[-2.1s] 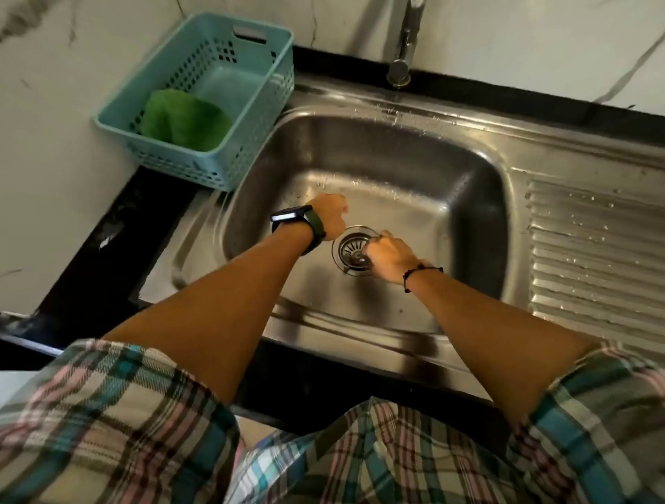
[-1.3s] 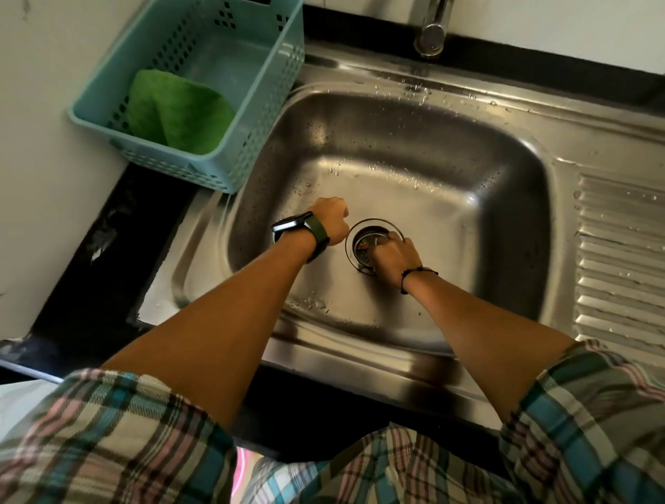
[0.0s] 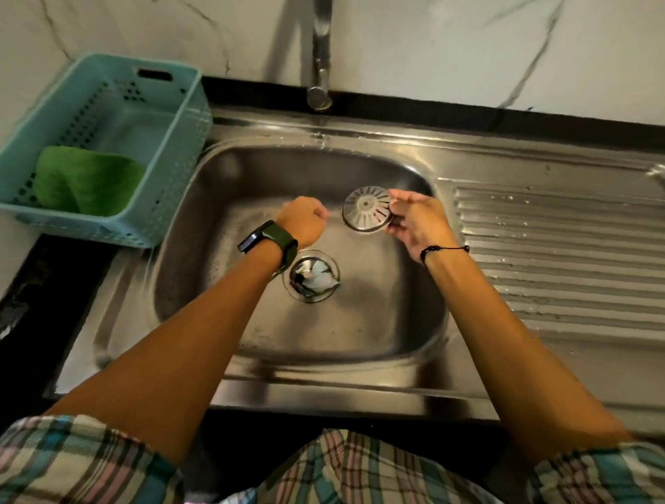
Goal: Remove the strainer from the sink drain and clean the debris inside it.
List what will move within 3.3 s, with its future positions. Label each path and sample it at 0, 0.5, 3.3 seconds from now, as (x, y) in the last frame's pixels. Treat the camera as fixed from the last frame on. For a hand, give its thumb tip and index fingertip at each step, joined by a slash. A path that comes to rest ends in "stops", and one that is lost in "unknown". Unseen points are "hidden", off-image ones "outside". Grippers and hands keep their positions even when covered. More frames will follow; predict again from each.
round metal sink strainer: (368, 209) (528, 256) (509, 259)
bunch of green and white debris scraps: (315, 276) hidden (301, 272)
left hand: (313, 220)/(326, 218) (444, 236)/(457, 235) (283, 261)/(282, 259)
right hand: (391, 208)/(385, 192) (542, 272)/(548, 250) (309, 247)/(307, 245)

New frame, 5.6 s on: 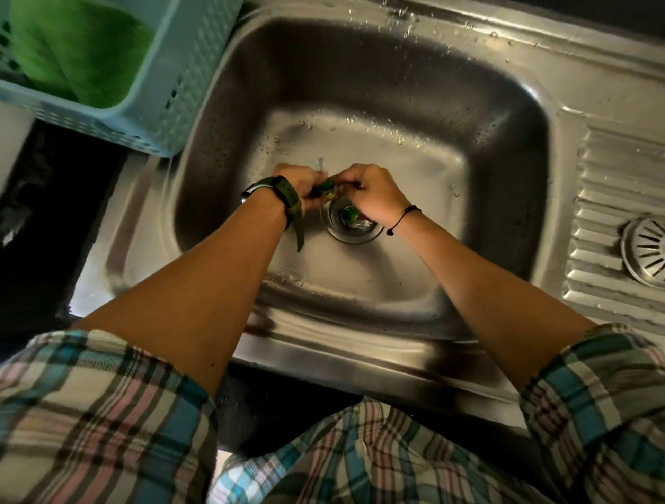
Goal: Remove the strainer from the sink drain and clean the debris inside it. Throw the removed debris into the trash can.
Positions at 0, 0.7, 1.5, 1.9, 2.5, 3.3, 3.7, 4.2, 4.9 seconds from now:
bunch of green and white debris scraps: (327, 189) (317, 188) (327, 171) (323, 176) (324, 178) (221, 160) outside outside (147, 497)
left hand: (328, 177)/(328, 178) (301, 187)/(306, 182) (320, 180)/(329, 175) unknown
right hand: (342, 188)/(329, 182) (355, 216)/(352, 200) (337, 173)/(334, 178) (345, 178)/(325, 179) (371, 208)/(363, 207) (268, 167)/(238, 159) outside outside (159, 478)/(146, 487)

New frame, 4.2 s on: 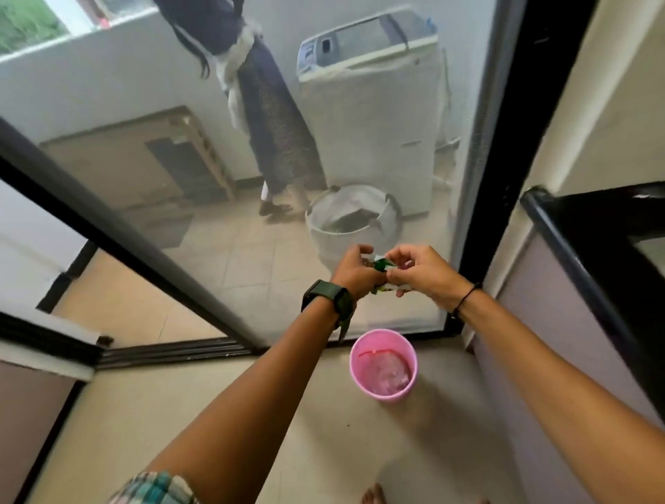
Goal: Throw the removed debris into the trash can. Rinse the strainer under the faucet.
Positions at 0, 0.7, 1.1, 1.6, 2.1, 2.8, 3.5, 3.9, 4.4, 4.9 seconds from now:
bunch of green and white debris scraps: (381, 267) (381, 345) (378, 368) (375, 368) (380, 376) (380, 376) hidden hidden hidden hidden
left hand: (390, 280)/(372, 254) (374, 349)/(376, 343) (371, 381)/(378, 369) (370, 376)/(375, 366) (380, 336)/(387, 328) (583, 195)/(605, 193) outside unknown
right hand: (386, 277)/(382, 268) (387, 348)/(386, 342) (387, 368)/(381, 365) (389, 362)/(383, 365) (402, 317)/(397, 319) outside/(654, 240) outside unknown

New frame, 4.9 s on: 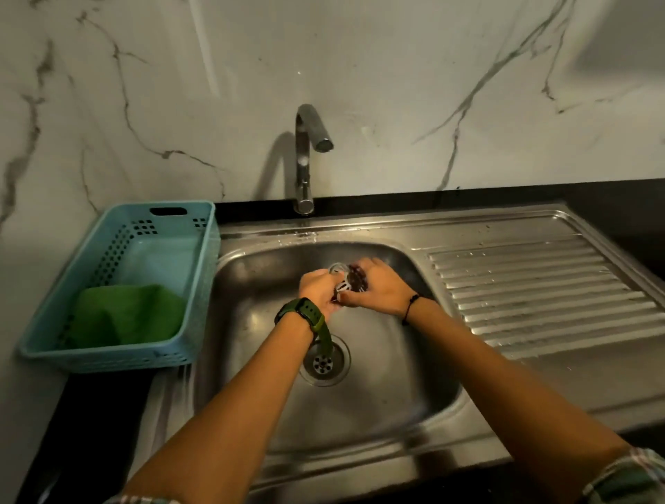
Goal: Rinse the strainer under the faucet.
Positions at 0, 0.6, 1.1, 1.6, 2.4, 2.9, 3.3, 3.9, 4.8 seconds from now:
round metal sink strainer: (347, 281) (302, 272) (322, 264) (323, 267) hidden hidden hidden hidden (305, 229)
left hand: (345, 277)/(347, 275) (299, 272)/(298, 269) (317, 265)/(314, 264) (311, 264)/(315, 264) (287, 245)/(292, 246) (298, 219)/(321, 224) (313, 225)/(314, 215) (318, 227)/(329, 226) (288, 237)/(298, 231)
right hand: (338, 295)/(350, 268) (301, 197)/(295, 198) (300, 196)/(285, 195) (308, 225)/(297, 232) (299, 224)/(280, 238) (311, 221)/(301, 230) (317, 216)/(303, 220) (322, 214)/(302, 224) (312, 203)/(304, 224)

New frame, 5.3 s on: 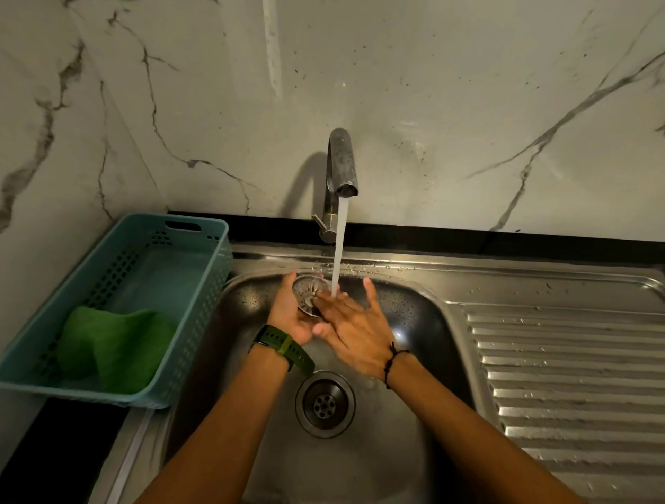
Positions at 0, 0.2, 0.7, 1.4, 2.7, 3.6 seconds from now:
round metal sink strainer: (311, 293) (337, 291) (320, 289) (323, 294) hidden (306, 373)
left hand: (305, 271)/(334, 280) (317, 274)/(342, 286) (307, 272)/(335, 279) (315, 277)/(340, 283) (317, 281)/(335, 277) (303, 372)/(308, 370)
right hand: (312, 324)/(313, 292) (306, 309)/(305, 284) (307, 325)/(304, 295) (317, 315)/(322, 281) (315, 273)/(319, 269) (333, 316)/(319, 319)

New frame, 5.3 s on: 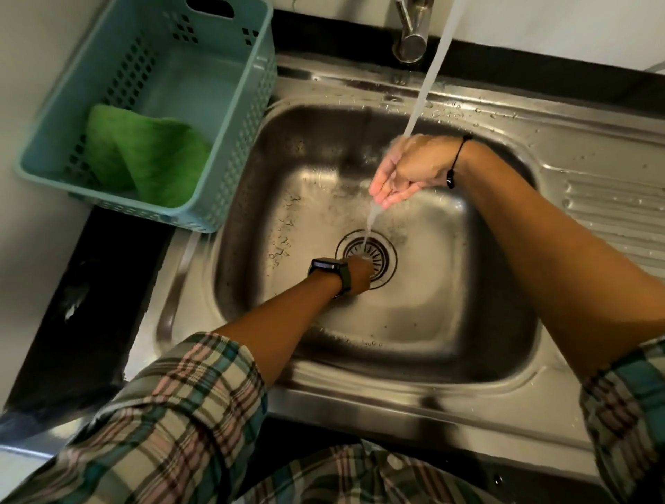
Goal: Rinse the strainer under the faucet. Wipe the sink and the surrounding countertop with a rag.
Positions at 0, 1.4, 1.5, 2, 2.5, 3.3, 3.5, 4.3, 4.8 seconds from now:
green rag: (146, 155) (146, 155) (146, 155) (146, 155) (146, 155) (48, 96) (65, 224) (232, 392) (169, 333)
chrome faucet handle: (409, 40) (400, 22) (397, 31) (410, 41) stops
left hand: (362, 275)/(364, 273) (402, 173)/(418, 168) (397, 173)/(411, 169) (367, 162)/(370, 144) (263, 212)/(252, 161) (204, 329)/(195, 286) (173, 346)/(175, 314) (153, 375)/(145, 344) (136, 395)/(110, 347)
right hand: (395, 193)/(369, 195) (391, 18)/(390, 11) (389, 19)/(391, 24) (414, 75)/(416, 22) (305, 164)/(283, 143) (5, 72)/(38, 38) (26, 203)/(58, 144) (271, 447)/(225, 393) (174, 381)/(136, 344)

